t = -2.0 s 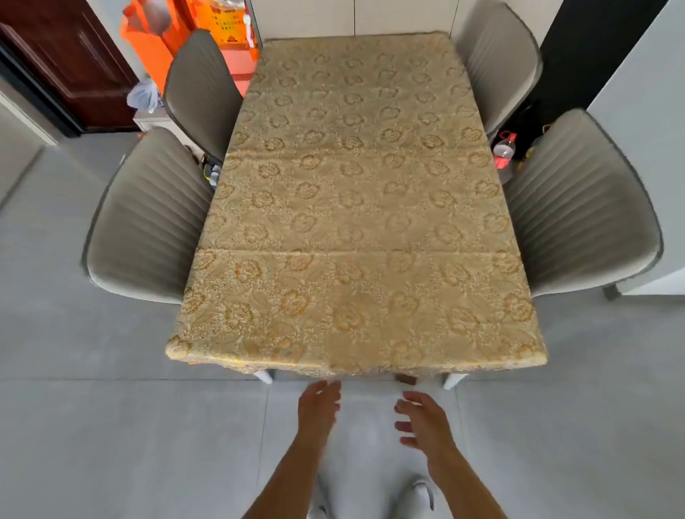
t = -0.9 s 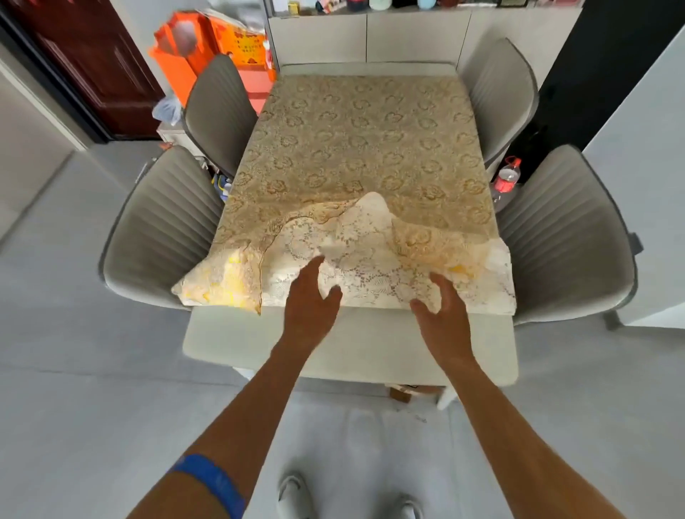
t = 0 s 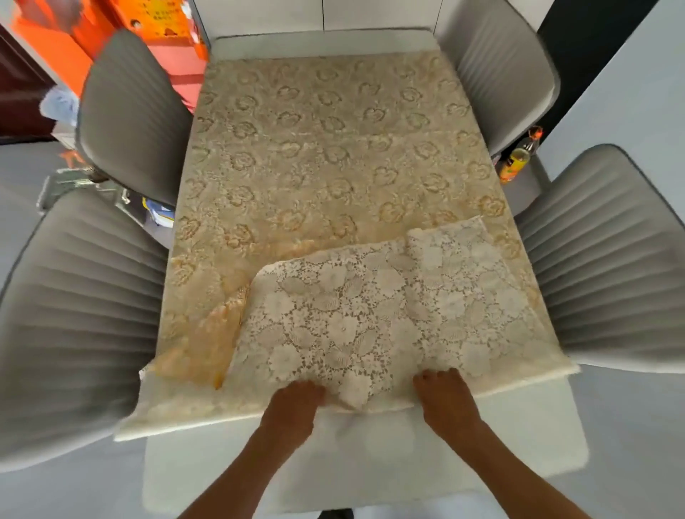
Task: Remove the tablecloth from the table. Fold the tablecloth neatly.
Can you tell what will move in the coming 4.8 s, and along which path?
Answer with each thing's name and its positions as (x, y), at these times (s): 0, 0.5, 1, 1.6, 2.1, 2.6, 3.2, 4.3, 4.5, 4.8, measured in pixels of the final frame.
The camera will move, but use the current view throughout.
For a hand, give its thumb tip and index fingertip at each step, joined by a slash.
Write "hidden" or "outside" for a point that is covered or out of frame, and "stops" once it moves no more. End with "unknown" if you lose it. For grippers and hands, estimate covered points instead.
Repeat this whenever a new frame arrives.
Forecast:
gold lace tablecloth: (342, 235) (351, 289) (369, 282) (370, 283) (376, 270) (353, 229) (382, 336) hidden hidden hidden
left hand: (301, 411)/(320, 392) (319, 374)/(310, 330) (319, 366)/(324, 371) (337, 323)/(344, 308) (280, 241)/(275, 213) (402, 380)/(394, 336) (506, 495)/(503, 487) outside unknown
right hand: (439, 414)/(433, 392) (459, 349)/(443, 310) (463, 347)/(448, 306) (457, 346)/(447, 316) (479, 226)/(489, 201) (515, 320)/(556, 320) (556, 356)/(560, 352) unknown

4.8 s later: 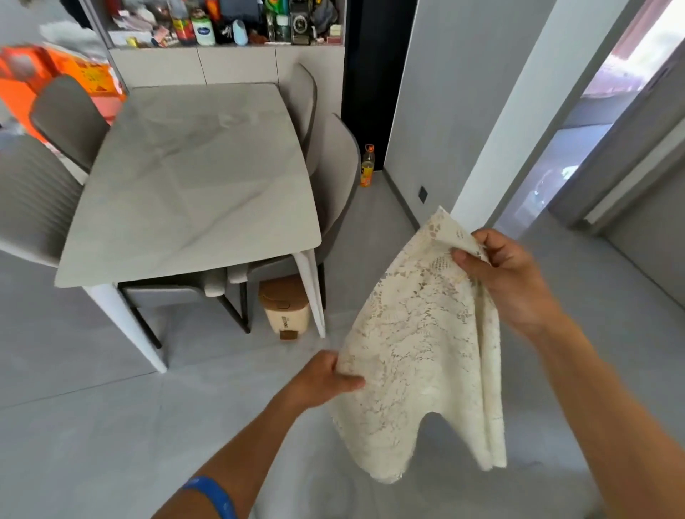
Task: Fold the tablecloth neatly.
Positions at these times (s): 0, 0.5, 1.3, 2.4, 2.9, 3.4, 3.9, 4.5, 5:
gold lace tablecloth: (423, 348) (334, 372) (294, 377) (275, 365) (283, 360) (258, 364) (236, 357) (275, 348) (233, 336)
left hand: (367, 383)/(364, 369) (352, 342)/(332, 336) (236, 339)/(225, 330) (192, 311)/(208, 309) (250, 322)/(245, 317) (254, 305)/(255, 308) (206, 291)/(212, 293) (192, 304)/(190, 301) (186, 295)/(189, 287)
right hand: (452, 254)/(456, 256) (354, 339)/(356, 328) (282, 324)/(290, 331) (290, 320)/(283, 323) (296, 323)/(302, 326) (282, 324)/(276, 306) (273, 338)/(276, 334) (286, 310)/(290, 313) (294, 312)/(295, 310)

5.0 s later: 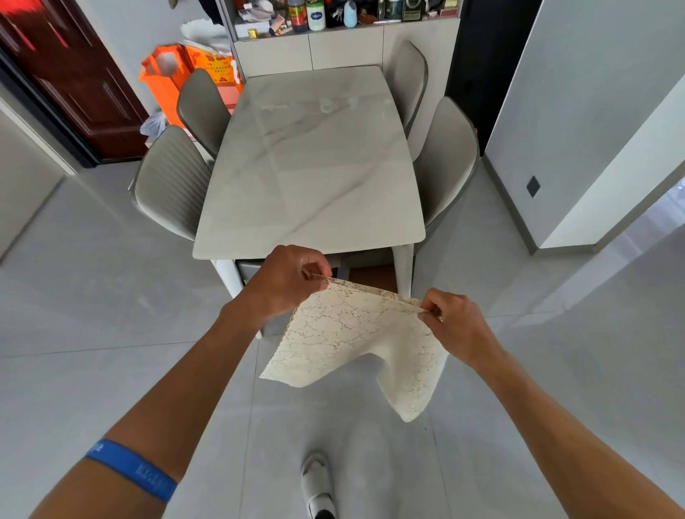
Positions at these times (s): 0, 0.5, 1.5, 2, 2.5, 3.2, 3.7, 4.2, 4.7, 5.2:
gold lace tablecloth: (364, 334) (358, 356) (366, 339) (368, 346) (405, 365) (393, 338) (360, 353) (320, 344) (348, 324) (381, 309)
left hand: (325, 288)/(331, 282) (314, 301)/(323, 290) (345, 270)/(359, 271) (308, 315)/(316, 310) (349, 368)/(348, 352) (359, 330)/(360, 323) (340, 305)/(339, 318) (316, 297)/(313, 308) (268, 305)/(280, 299) (302, 319)/(281, 329)
right hand: (419, 316)/(424, 315) (398, 320)/(409, 325) (401, 350)/(403, 345) (429, 305)/(409, 308) (428, 301)/(411, 306) (447, 294)/(432, 296) (481, 301)/(469, 294) (431, 327)/(426, 304) (404, 283)/(406, 284) (438, 233)/(423, 230)

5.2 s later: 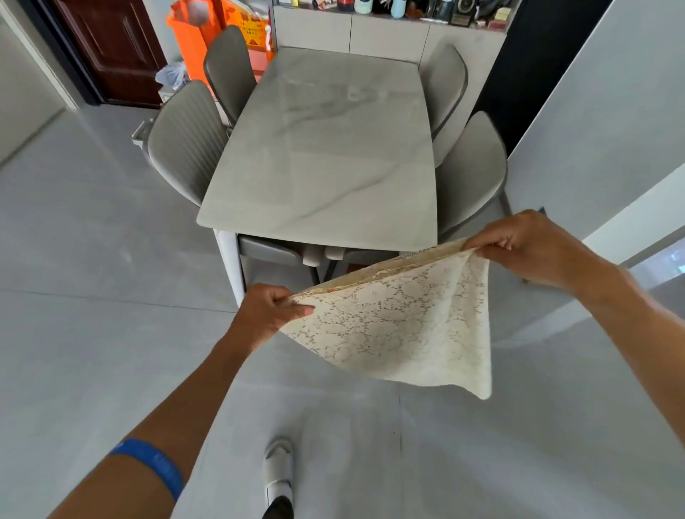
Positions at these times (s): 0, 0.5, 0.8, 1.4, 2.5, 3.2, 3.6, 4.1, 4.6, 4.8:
gold lace tablecloth: (401, 319) (360, 316) (353, 314) (353, 316) (389, 291) (364, 332) (358, 347) (321, 268) (311, 182) (322, 38)
left hand: (314, 313)/(292, 319) (315, 271)/(300, 268) (302, 248)/(294, 241) (275, 277)/(270, 254) (268, 225)/(263, 206) (300, 288)/(287, 285) (265, 269)/(268, 255) (237, 214)/(233, 207) (246, 70)/(245, 77) outside
right hand: (476, 253)/(461, 247) (492, 312)/(486, 307) (474, 302)/(482, 307) (464, 285)/(471, 269) (535, 185)/(536, 179) (463, 287)/(452, 299) (471, 272)/(466, 260) (422, 227)/(417, 227) (397, 79)/(399, 88) outside

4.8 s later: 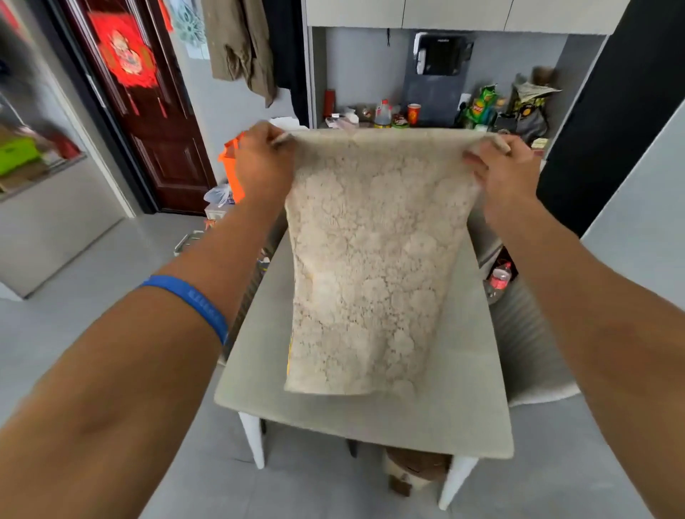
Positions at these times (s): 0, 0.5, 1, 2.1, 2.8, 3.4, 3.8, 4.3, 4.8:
gold lace tablecloth: (375, 257) (369, 246) (357, 318) (360, 318) (360, 317) (359, 314) (360, 312) (361, 316) (362, 331)
left hand: (284, 145)/(288, 147) (303, 293)/(304, 288) (291, 385)/(297, 387) (312, 347)/(313, 344) (303, 375)/(297, 366) (301, 372)/(297, 361) (333, 346)/(329, 328) (308, 372)/(295, 362) (294, 379)/(295, 364)
right hand: (478, 148)/(479, 145) (433, 289)/(428, 283) (417, 395)/(408, 393) (410, 354)/(408, 353) (410, 382)/(413, 374) (415, 378)/(415, 374) (378, 351)/(383, 333) (403, 385)/(419, 381) (426, 402)/(420, 384)

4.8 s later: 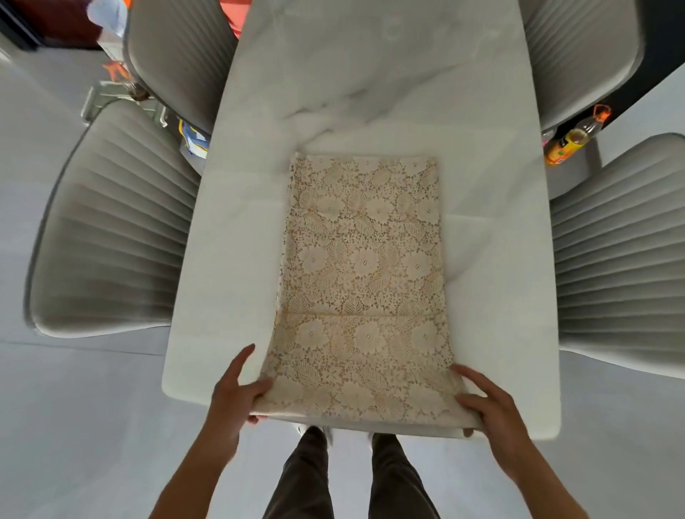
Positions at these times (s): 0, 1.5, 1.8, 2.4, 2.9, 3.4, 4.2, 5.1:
gold lace tablecloth: (364, 291) (365, 295) (369, 225) (370, 230) (367, 234) stops
left hand: (266, 380)/(265, 353) (296, 336)/(304, 314) (296, 289)/(283, 275) (289, 327)/(283, 329) (327, 281)/(328, 245) (301, 310)/(296, 298) (290, 331)/(286, 339) (334, 307)/(323, 276)
right hand: (460, 399)/(451, 371) (430, 318)/(431, 312) (440, 278)/(451, 269) (444, 323)/(442, 335) (444, 329)/(446, 338) (447, 328)/(447, 337) (448, 332)/(447, 342) (409, 311)/(422, 282)

